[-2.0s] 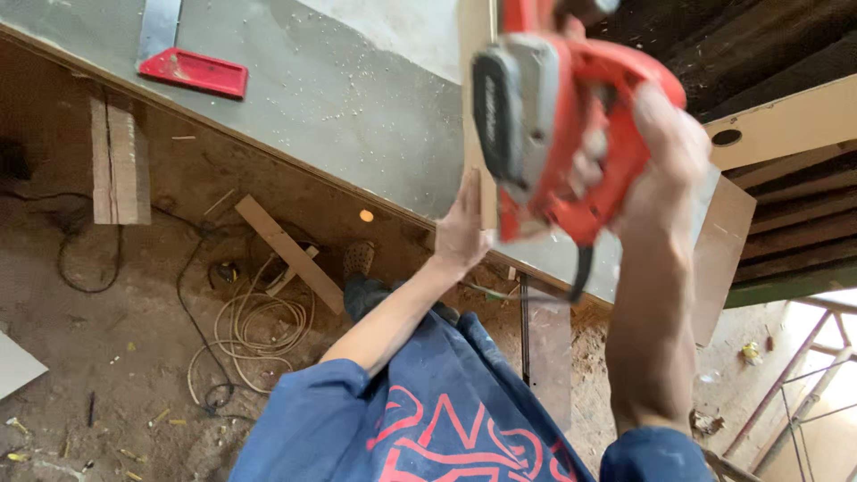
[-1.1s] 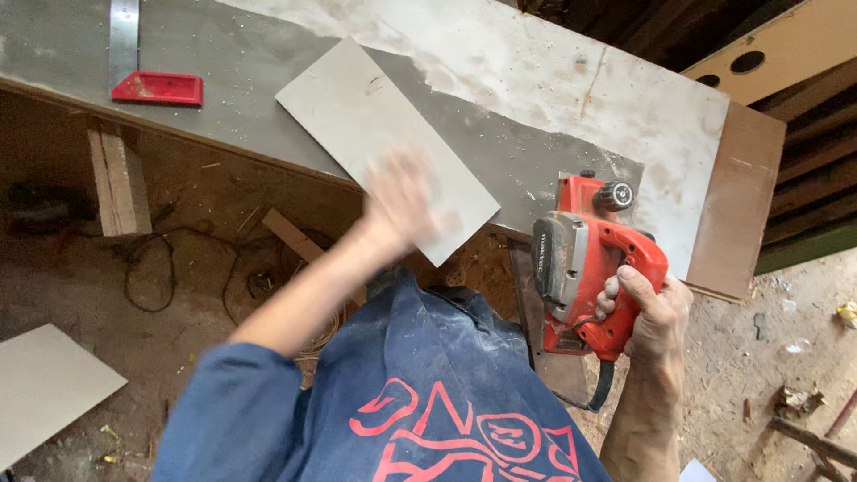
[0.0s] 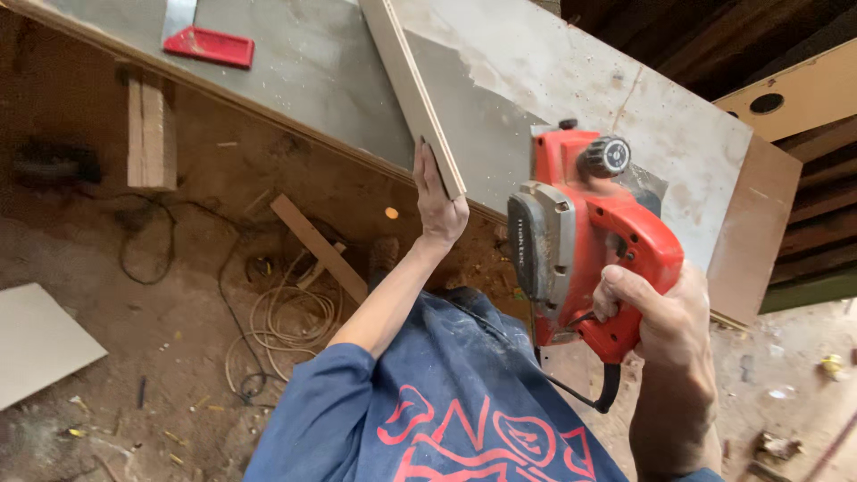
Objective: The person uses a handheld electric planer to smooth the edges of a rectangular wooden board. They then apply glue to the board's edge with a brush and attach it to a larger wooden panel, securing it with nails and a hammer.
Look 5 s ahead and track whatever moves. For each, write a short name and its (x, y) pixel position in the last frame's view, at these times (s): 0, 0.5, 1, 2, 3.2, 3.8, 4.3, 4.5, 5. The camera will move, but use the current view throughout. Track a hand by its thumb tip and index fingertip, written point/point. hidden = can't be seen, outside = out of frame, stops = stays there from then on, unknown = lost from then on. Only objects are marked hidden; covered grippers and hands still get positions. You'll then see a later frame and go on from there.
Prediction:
red electric planer: (589, 248) (507, 239) (483, 172) (560, 153) (481, 172) stops
small rectangular plywood board: (412, 91) (416, 78) (421, 67) (336, 116) (562, 159) (741, 260) (703, 241) (703, 239) (704, 250)
left hand: (453, 173)/(429, 145) (470, 166)/(449, 135) (436, 163)/(438, 147) (336, 214)/(325, 186) (502, 148)/(510, 114) (692, 309)/(682, 262) (647, 320)/(659, 272) (646, 321)/(658, 279) (640, 317)/(655, 284)
right hand: (612, 274)/(605, 225) (536, 278)/(535, 265) (511, 195)/(497, 159) (562, 169)/(566, 139) (642, 239)/(660, 238) (754, 307)/(762, 308) (714, 278)/(731, 285) (714, 274)/(729, 283) (725, 270)/(738, 277)

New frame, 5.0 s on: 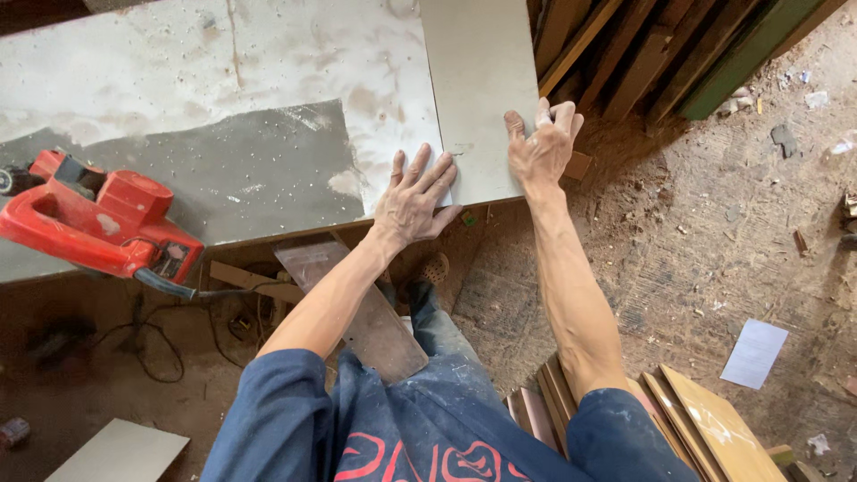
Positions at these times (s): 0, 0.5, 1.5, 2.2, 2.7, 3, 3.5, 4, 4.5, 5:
red electric planer: (96, 221) (96, 221) (96, 221) (96, 221) (96, 221) (96, 221) (42, 174) (44, 354) (268, 316) (290, 260)
small rectangular plywood board: (482, 91) (487, 116) (482, 88) (478, 106) (462, 22) (462, 22) (462, 22) (462, 22) hidden hidden
left hand: (458, 209)/(452, 165) (450, 220)/(440, 153) (454, 205)/(454, 156) (457, 201)/(451, 145) (346, 273)/(320, 246) (267, 318)/(269, 302) (205, 426)/(218, 414) (272, 413)/(300, 397) (304, 368)/(305, 366) (325, 329)/(332, 343)
right hand: (500, 105)/(548, 92) (529, 139)/(546, 114) (519, 129)/(546, 104) (517, 128)/(548, 96) (497, 277)/(490, 271) (369, 239)/(364, 255) (62, 157)/(46, 140) (82, 337)/(43, 327) (281, 321)/(278, 301) (293, 271)/(296, 250)

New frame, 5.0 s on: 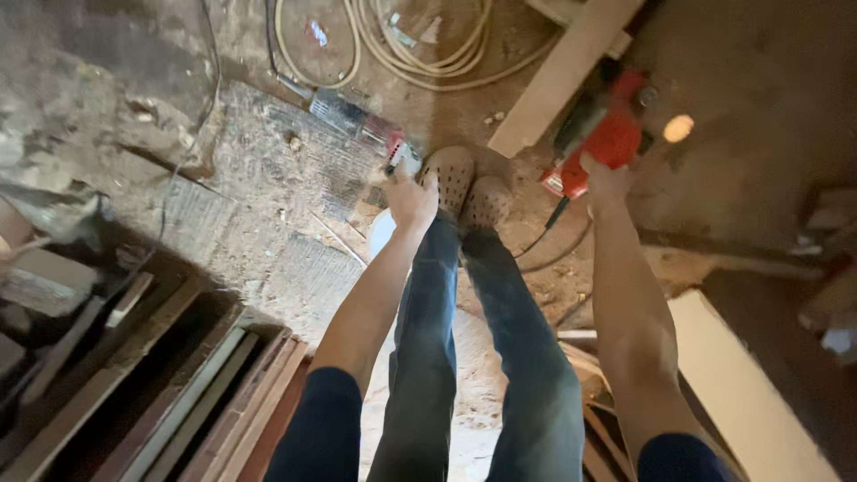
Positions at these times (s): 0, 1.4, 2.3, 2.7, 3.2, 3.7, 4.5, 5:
red electric planer: (603, 134) (605, 203) stops
left hand: (436, 164)/(395, 149) (229, 295)/(236, 271) unknown
right hand: (581, 140)/(609, 140) (592, 206)/(595, 202) unknown

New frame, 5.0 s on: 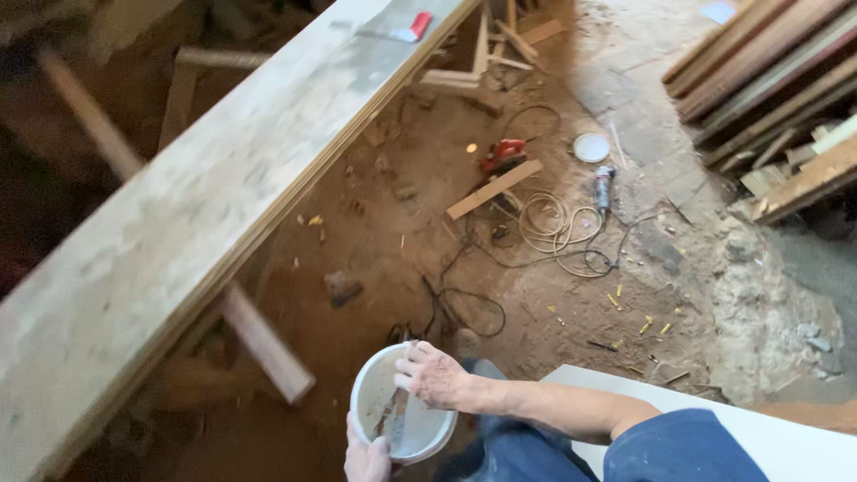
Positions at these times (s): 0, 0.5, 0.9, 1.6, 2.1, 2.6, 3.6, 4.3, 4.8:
white plastic glue bucket: (403, 402) (496, 249) (568, 161) (617, 34) outside outside outside outside outside
wooden-handled glue brush: (400, 402) (473, 314) (550, 223) (582, 145) (618, 17) outside outside outside (425, 11)
left hand: (383, 442)/(359, 402) (475, 264)/(461, 237) (542, 172)/(534, 148) (595, 51)/(581, 40) outside outside outside outside outside
right hand: (414, 387)/(403, 380) (508, 269)/(508, 268) (595, 167)/(596, 175) (643, 43)/(640, 50) outside outside outside outside outside

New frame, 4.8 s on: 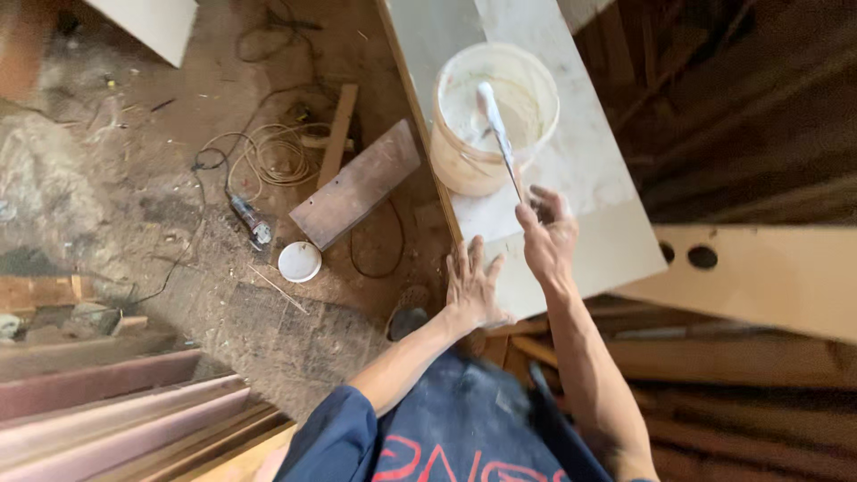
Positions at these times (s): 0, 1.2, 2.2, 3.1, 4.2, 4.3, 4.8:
small rectangular plywood board: (569, 261) (565, 263) (430, 294) (433, 296) (409, 302) (398, 298) (397, 289)
wooden-handled glue brush: (505, 150) (522, 162) (611, 262) (590, 270) (562, 278) (537, 286) (532, 296)
left hand: (508, 323)/(497, 254) (476, 277)/(475, 267) (344, 305)/(358, 310) (348, 311)/(364, 315) (329, 333)/(350, 330) (320, 333)/(339, 330) (304, 322)/(319, 326)
right hand: (524, 206)/(529, 194) (541, 216)/(528, 207) (610, 298)/(616, 287) (590, 318)/(591, 306) (572, 328)/(572, 306) (549, 344)/(549, 316) (541, 341)/(540, 325)

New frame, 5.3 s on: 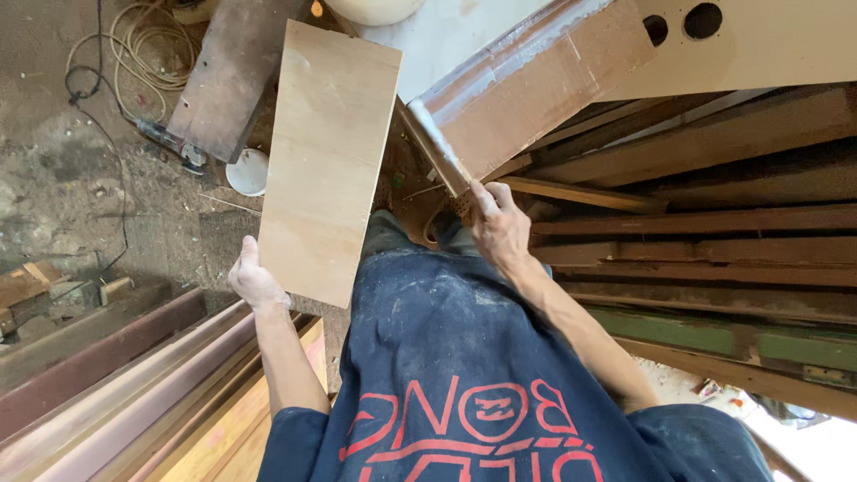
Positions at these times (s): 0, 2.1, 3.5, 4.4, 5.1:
small rectangular plywood board: (327, 163) (383, 168) (370, 172) (336, 183) (364, 190)
wooden-handled glue brush: (449, 157) outside (528, 162) (501, 164) (540, 143)
left hand: (245, 238)/(268, 238) (277, 199)/(279, 207) (287, 233)/(298, 232) (248, 243)/(267, 242) (274, 242)/(290, 247)
right hand: (478, 204)/(470, 185) outside (554, 200)/(546, 173) (512, 222)/(504, 196) (552, 199)/(549, 181)

